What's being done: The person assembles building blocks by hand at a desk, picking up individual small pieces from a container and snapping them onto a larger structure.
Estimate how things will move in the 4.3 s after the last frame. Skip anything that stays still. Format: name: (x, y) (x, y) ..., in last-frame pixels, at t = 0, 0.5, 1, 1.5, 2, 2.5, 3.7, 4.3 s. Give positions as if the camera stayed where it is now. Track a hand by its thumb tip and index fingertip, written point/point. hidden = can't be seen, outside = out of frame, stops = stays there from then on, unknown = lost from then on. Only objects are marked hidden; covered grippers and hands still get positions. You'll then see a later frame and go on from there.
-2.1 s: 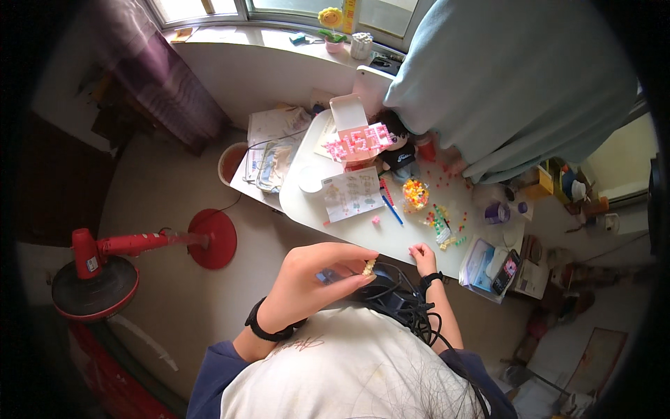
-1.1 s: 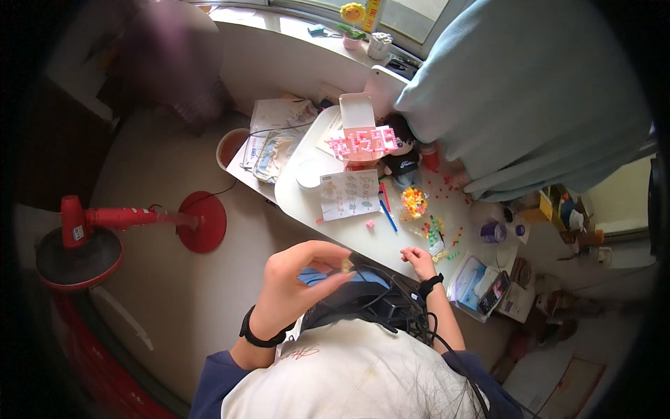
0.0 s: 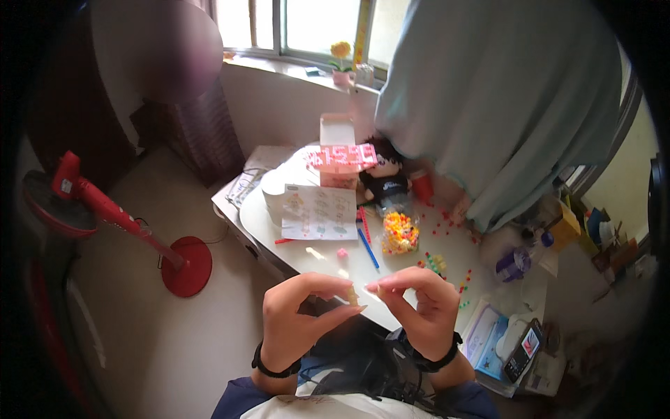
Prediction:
pale yellow block assembly: (353, 296) (307, 328) (301, 365) (312, 358) (309, 357) (312, 359) (303, 329) hidden
small pale yellow block: (378, 288) (319, 307) (306, 359) (316, 355) (311, 351) (313, 354) hidden hidden
left hand: (356, 307)/(343, 286) (317, 338)/(290, 324) (315, 364)/(292, 359) (318, 362)/(299, 358) (314, 360)/(296, 355) (321, 364)/(300, 358) (305, 331)/(294, 323) (313, 338)/(300, 333)
right hand: (384, 288)/(384, 277) (321, 308)/(315, 297) (314, 353)/(301, 343) (319, 352)/(308, 347) (317, 348)/(304, 343) (318, 353)/(306, 347) (312, 332)/(295, 314) (312, 348)/(285, 305)

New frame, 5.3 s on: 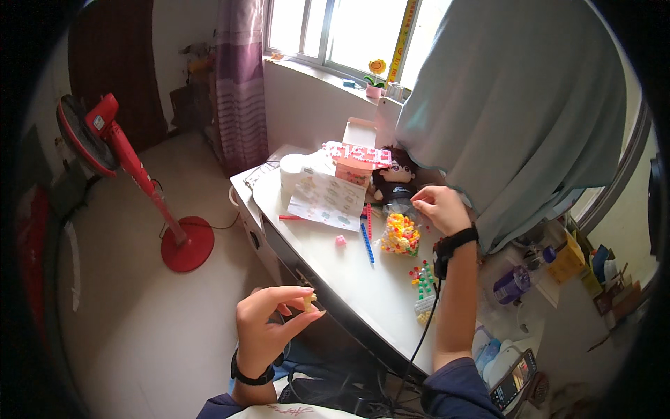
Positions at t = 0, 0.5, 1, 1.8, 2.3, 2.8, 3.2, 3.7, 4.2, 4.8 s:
pale yellow block assembly: (310, 303) (317, 303) (315, 298) (324, 297) (321, 295) (315, 287) (305, 295) (300, 301) (299, 309) (293, 314)
small pale yellow block: hidden hidden hidden hidden hidden (397, 207) (350, 275) (312, 287) (302, 289) (296, 312)
left hand: (321, 312)/(309, 290) (325, 313)/(316, 291) (321, 308)/(313, 287) (325, 307)/(321, 286) (323, 304)/(320, 284) (318, 296)/(312, 277) (314, 306)/(300, 284) (313, 316)/(295, 287) (314, 324)/(291, 296) (307, 324)/(282, 303)
right hand: (419, 203)/(418, 201) (406, 228)/(404, 222) (404, 222)/(406, 218) (396, 229)/(394, 222) (389, 227)/(390, 221) (396, 209)/(401, 203) (358, 275)/(358, 263) (324, 286)/(321, 281) (311, 291)/(305, 278) (308, 310)/(299, 303)

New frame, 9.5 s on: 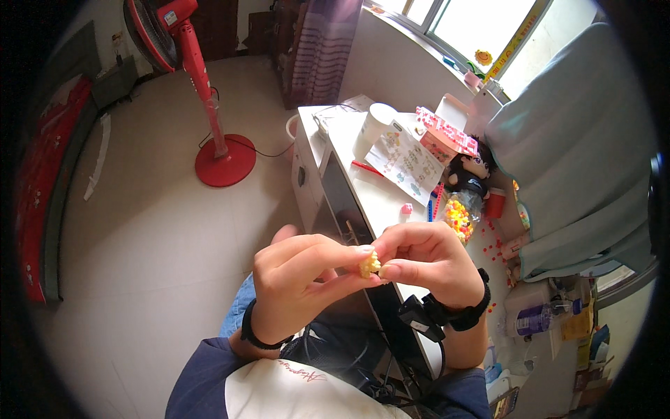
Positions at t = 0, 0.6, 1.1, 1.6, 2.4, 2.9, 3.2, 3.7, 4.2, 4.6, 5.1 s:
pale yellow block assembly: (370, 265) (366, 263) (366, 260) (363, 260) (358, 241) (357, 244) (356, 249) (354, 250) (355, 246) (359, 252) (359, 254)
small pale yellow block: hidden hidden hidden hidden hidden hidden (393, 239) (386, 233) (369, 248) (366, 253) (366, 253)
left hand: (371, 279)/(361, 255) (364, 277)/(359, 253) (369, 274)/(356, 252) (366, 271)/(353, 251) (358, 252)/(347, 233) (361, 254)/(350, 231) (365, 263)/(348, 238) (363, 263)/(345, 241) (359, 257)/(348, 234) (364, 264)/(350, 241) (365, 266)/(350, 243)
right hand: (381, 274)/(369, 255) (363, 273)/(365, 261) (379, 260)/(373, 251) (375, 264)/(373, 258) (369, 249)/(375, 236) (369, 245)/(374, 233) (390, 246)/(390, 228) (388, 241)/(381, 219) (379, 250)/(373, 236) (377, 253)/(370, 241) (377, 255)/(370, 243)

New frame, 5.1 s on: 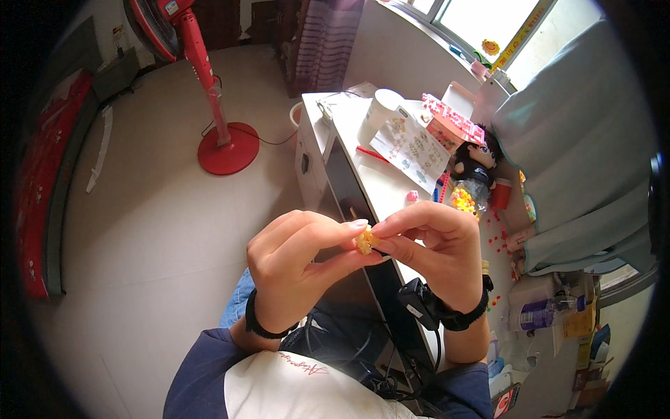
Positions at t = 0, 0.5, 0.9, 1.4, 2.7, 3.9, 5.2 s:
pale yellow block assembly: (364, 240) (362, 239) (366, 239) (370, 244) (373, 245) (371, 240) (378, 247)
left hand: (371, 253)/(355, 228) (371, 251)/(354, 227) (370, 249)/(357, 228) (370, 254)/(359, 232) (373, 257)/(364, 232) (371, 253)/(364, 228) (371, 258)/(378, 234)
right hand: (383, 241)/(376, 228) (384, 241)/(374, 229) (384, 242)/(377, 229) (386, 244)/(382, 230) (389, 250)/(381, 220) (377, 242)/(376, 220) (367, 273)/(385, 253)

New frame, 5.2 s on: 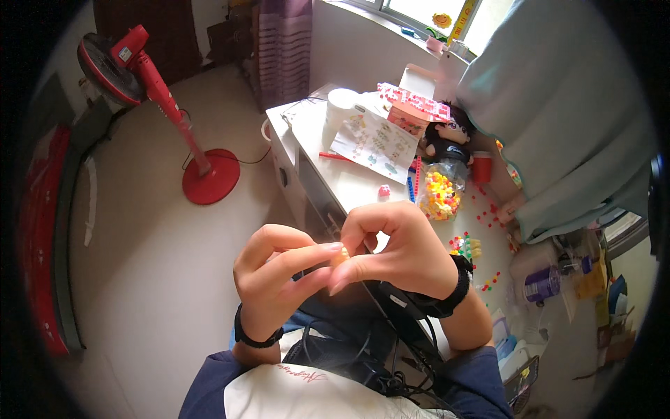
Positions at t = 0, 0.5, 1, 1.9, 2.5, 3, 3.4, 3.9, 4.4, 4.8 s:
pale yellow block assembly: (340, 256) (335, 262) (338, 255) (344, 244) (334, 246) (334, 243) (334, 239) (345, 239) (341, 235) (348, 237)
left hand: (339, 266)/(335, 244) (336, 267)/(331, 246) (323, 270)/(320, 250) (344, 254)/(342, 228) (336, 256)/(330, 230) (336, 252)/(330, 226) (337, 251)/(330, 221) (346, 250)/(340, 222) (341, 246)/(336, 217) (348, 247)/(345, 220)
right hand: (332, 283)/(350, 260) (333, 286)/(337, 260) (320, 282)/(337, 262) (452, 173)/(452, 170) (451, 192)/(452, 187) (436, 200)/(441, 193) (431, 199)/(435, 193) (430, 195)/(435, 190) (445, 174)/(451, 173) (448, 154)/(451, 152)

